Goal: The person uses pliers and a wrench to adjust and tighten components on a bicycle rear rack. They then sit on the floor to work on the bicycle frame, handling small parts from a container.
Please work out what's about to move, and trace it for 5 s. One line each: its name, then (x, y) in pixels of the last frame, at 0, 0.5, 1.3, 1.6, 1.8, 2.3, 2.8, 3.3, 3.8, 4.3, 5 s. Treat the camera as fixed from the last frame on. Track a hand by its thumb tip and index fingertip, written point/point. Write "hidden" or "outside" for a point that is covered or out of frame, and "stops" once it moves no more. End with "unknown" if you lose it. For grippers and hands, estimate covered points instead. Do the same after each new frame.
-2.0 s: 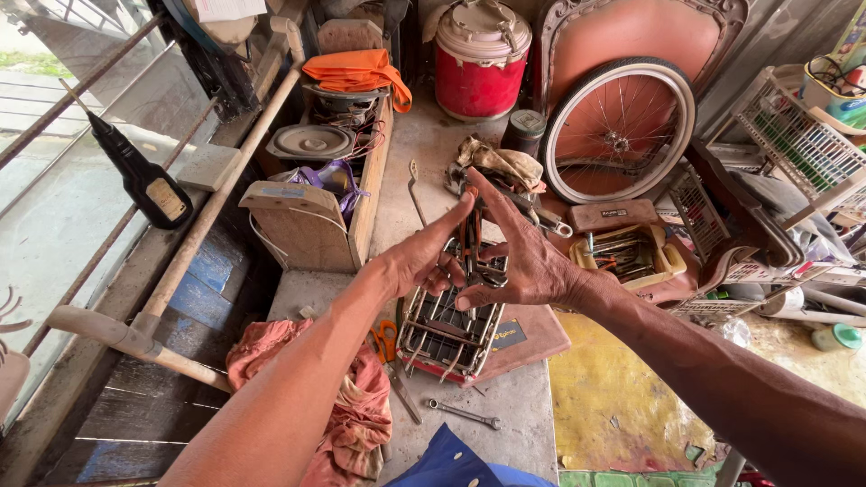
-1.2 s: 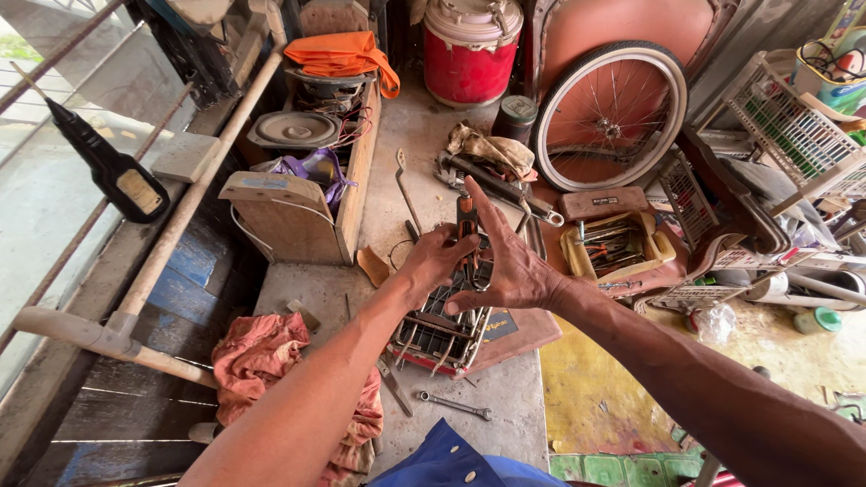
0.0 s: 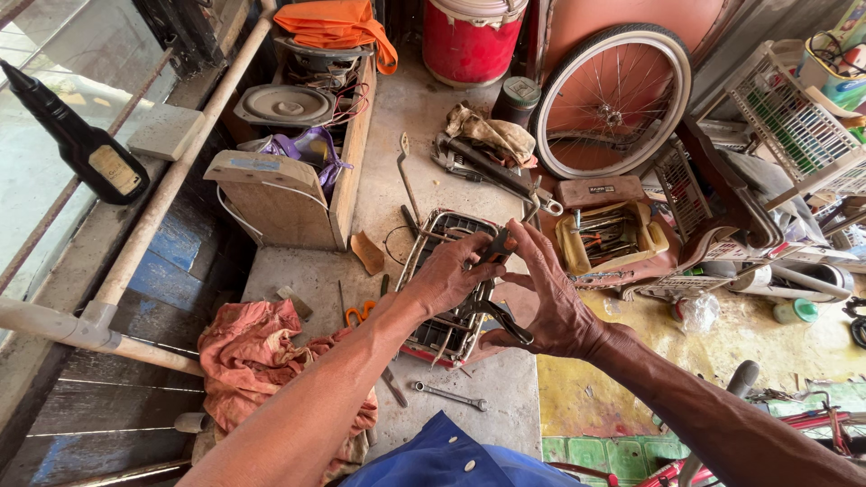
locking pliers: (490, 273) (494, 272) (493, 269) (492, 271) (494, 267) (491, 257) (487, 250) (481, 269) (482, 262) (486, 263) (476, 262)
left hand: (507, 272)/(500, 253) (505, 276)/(501, 256) (504, 280)/(499, 257) (505, 279)/(498, 256) (504, 277)/(499, 254) (493, 267)/(497, 243) (492, 270)/(490, 248) (493, 335)/(471, 236) (501, 289)/(480, 224) (510, 289)/(497, 250) (496, 287)/(485, 254)
right hand: (490, 347)/(517, 223) (495, 332)/(520, 227) (492, 322)/(511, 227) (490, 323)/(509, 226) (487, 319)/(515, 219) (487, 264)/(503, 219) (518, 226)/(486, 225) (510, 215)/(479, 231) (499, 222)/(478, 234) (507, 210)/(484, 245) (539, 266)/(526, 282)

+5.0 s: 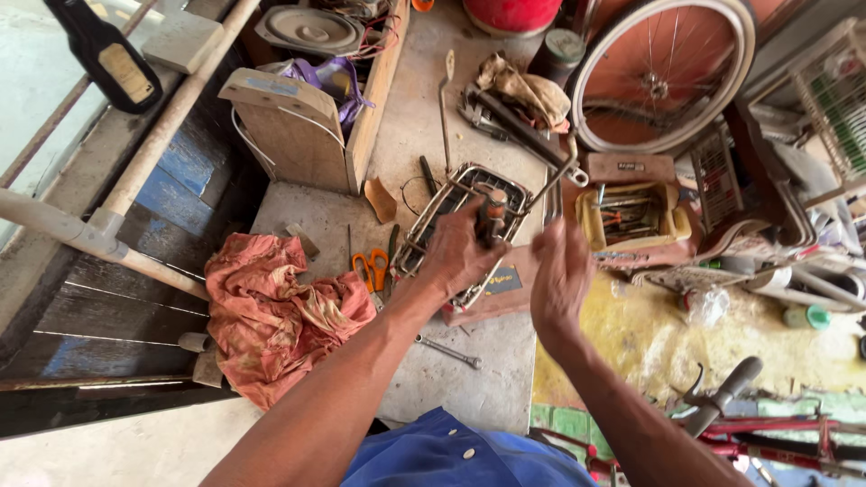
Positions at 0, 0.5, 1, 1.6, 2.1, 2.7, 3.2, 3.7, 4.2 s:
locking pliers: (491, 221) (464, 221) (447, 236) (428, 234) (430, 234) (426, 234) (433, 235) stops
bicycle rear rack: (460, 237) (482, 231) (489, 234) (486, 228) (488, 223) (480, 226) (489, 221) stops
small combination wrench: (448, 350) (441, 347) (458, 365) (517, 267) (481, 270) (469, 275) (474, 276) (479, 275) (483, 275)
left hand: (509, 248)/(501, 213) (492, 226)/(476, 219) (464, 221)/(456, 233) (426, 211)/(425, 207) (425, 213)/(425, 209) (434, 214)/(431, 215) (434, 198)/(439, 218) (435, 202)/(441, 221) (429, 205)/(437, 221)
right hand: (556, 232)/(540, 248) (459, 363)/(461, 351) (466, 384)/(456, 375) (508, 274)/(502, 276) (489, 274)/(467, 270) (472, 283)/(464, 278) stops

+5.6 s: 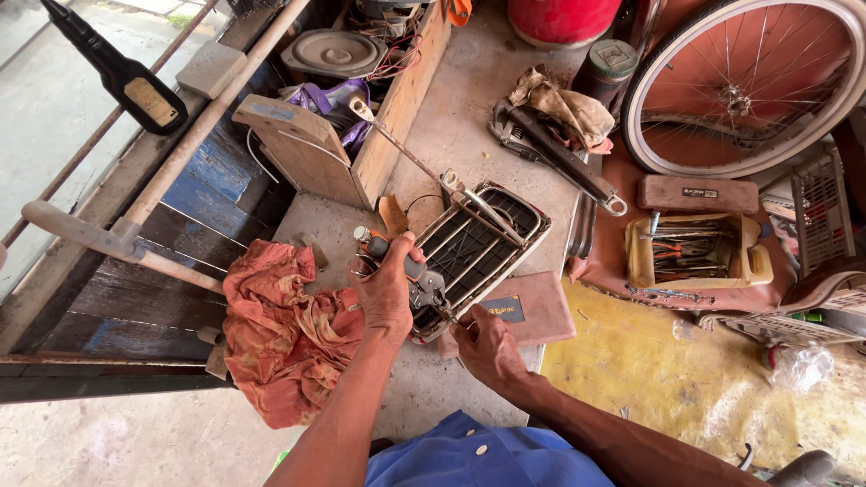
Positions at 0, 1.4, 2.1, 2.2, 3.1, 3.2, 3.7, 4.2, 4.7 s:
bicycle rear rack: (474, 252) (468, 255) (455, 257) (453, 257) (447, 255) (445, 256) (439, 253) stops
small combination wrench: (460, 323) (462, 311) (461, 306) (461, 305) (468, 299) stops
left hand: (407, 235)/(409, 248) (411, 243)/(414, 259) (411, 244)/(412, 259) (411, 244)/(412, 259) (413, 241)/(412, 257) (411, 239)/(416, 254) (352, 217)/(396, 242) (405, 270)/(390, 264) (394, 295)/(369, 270)
right hand: (458, 328)/(464, 331) (466, 318)/(471, 319) (472, 309)/(476, 312) (474, 310)/(478, 310) (475, 305)/(478, 301) (474, 305)/(474, 299) (472, 304)/(478, 300) (479, 304)/(492, 303) (481, 299)/(492, 302)

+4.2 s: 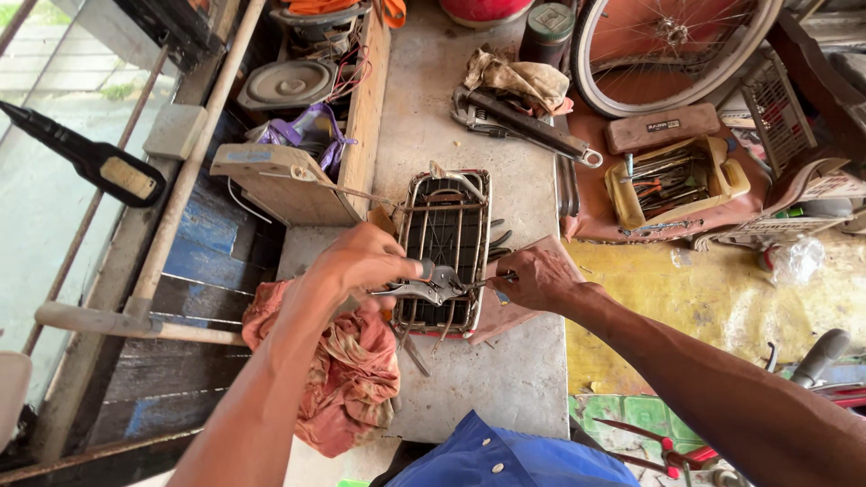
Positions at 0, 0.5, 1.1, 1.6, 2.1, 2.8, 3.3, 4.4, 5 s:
bicycle rear rack: (445, 250) (445, 251) (447, 250) (445, 250) (446, 251) (444, 253) (438, 260) stops
left hand: (419, 271)/(401, 271) (414, 298)/(383, 281) (403, 316)/(387, 278) (421, 299)/(391, 272) (419, 300)/(391, 268) (422, 300)/(394, 277) (424, 296)/(407, 264) (406, 232)/(410, 241) (420, 242)/(421, 247)
right hand: (493, 285)/(504, 281) (494, 280)/(505, 280) (496, 277)/(505, 284) (489, 291)/(503, 304) (498, 286)/(502, 289) (505, 283)/(509, 295) (498, 281)/(499, 285) (503, 298)/(504, 302) (490, 287)/(497, 287)

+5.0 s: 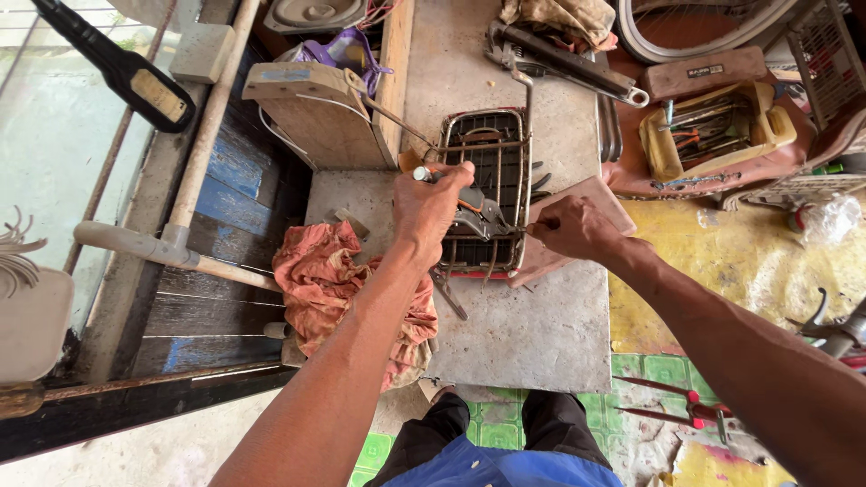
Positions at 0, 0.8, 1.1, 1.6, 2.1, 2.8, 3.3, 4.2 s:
locking pliers: (471, 210) (466, 207) (471, 208) (478, 217) (457, 217) (438, 201) (445, 256) (474, 298)
bicycle rear rack: (483, 192) (481, 191) (480, 189) (484, 187) (479, 187) (468, 180) (486, 204) (473, 223)
small combination wrench: (528, 227) (521, 217) (522, 215) (518, 214) (517, 218) (570, 250) (551, 212) (545, 264)
flat pinkish-brown tool case: (571, 227) (571, 227) (571, 227) (571, 227) (571, 227) (565, 229) (539, 178) (539, 178)
left hand: (469, 170)/(468, 177) (472, 188)/(467, 186) (483, 184)/(454, 179) (456, 243)/(428, 208) (422, 238)/(405, 205) (401, 230)/(391, 192) (414, 297)/(399, 283) (486, 307)/(460, 334)
right hand: (530, 229)/(536, 230) (520, 207)/(542, 215) (519, 212)/(541, 215) (512, 210)/(532, 214) (524, 217)/(535, 215) (544, 249)/(561, 282) (539, 217)/(540, 236) (535, 276)/(558, 293)

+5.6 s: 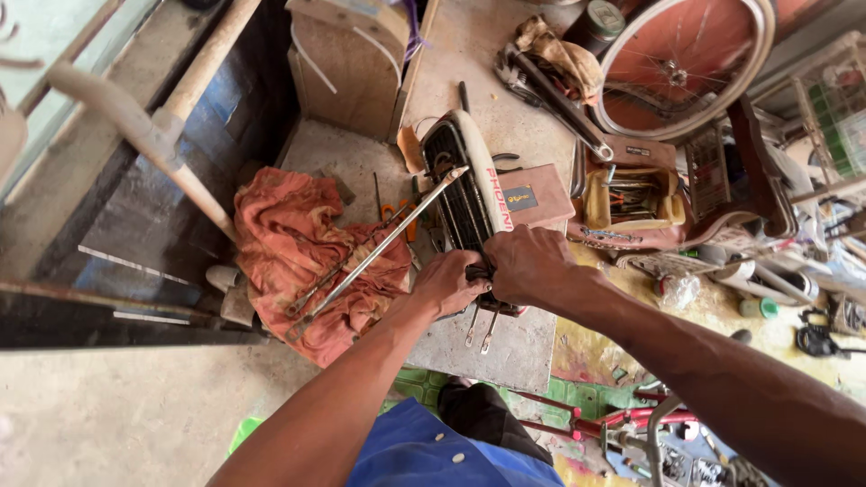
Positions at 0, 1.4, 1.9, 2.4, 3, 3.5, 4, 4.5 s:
locking pliers: (476, 273) (467, 281) (470, 279) (472, 279) (471, 283) (447, 319) (458, 313) (455, 315)
small combination wrench: hidden (498, 274) (499, 276) (496, 273) (491, 265) (489, 263) (493, 257) (497, 252)
left hand: (485, 285)/(478, 271) (482, 300)/(462, 275) (484, 300)/(461, 265) (483, 301)/(459, 271) (485, 300)/(459, 268) (480, 285)/(461, 293) stops
right hand: (497, 276)/(504, 268) (512, 260)/(511, 268) (512, 255)/(517, 263) (509, 254)/(510, 258) (501, 259)/(502, 255) (501, 254)/(502, 252) (508, 258)/(479, 259) (503, 238)/(503, 242)

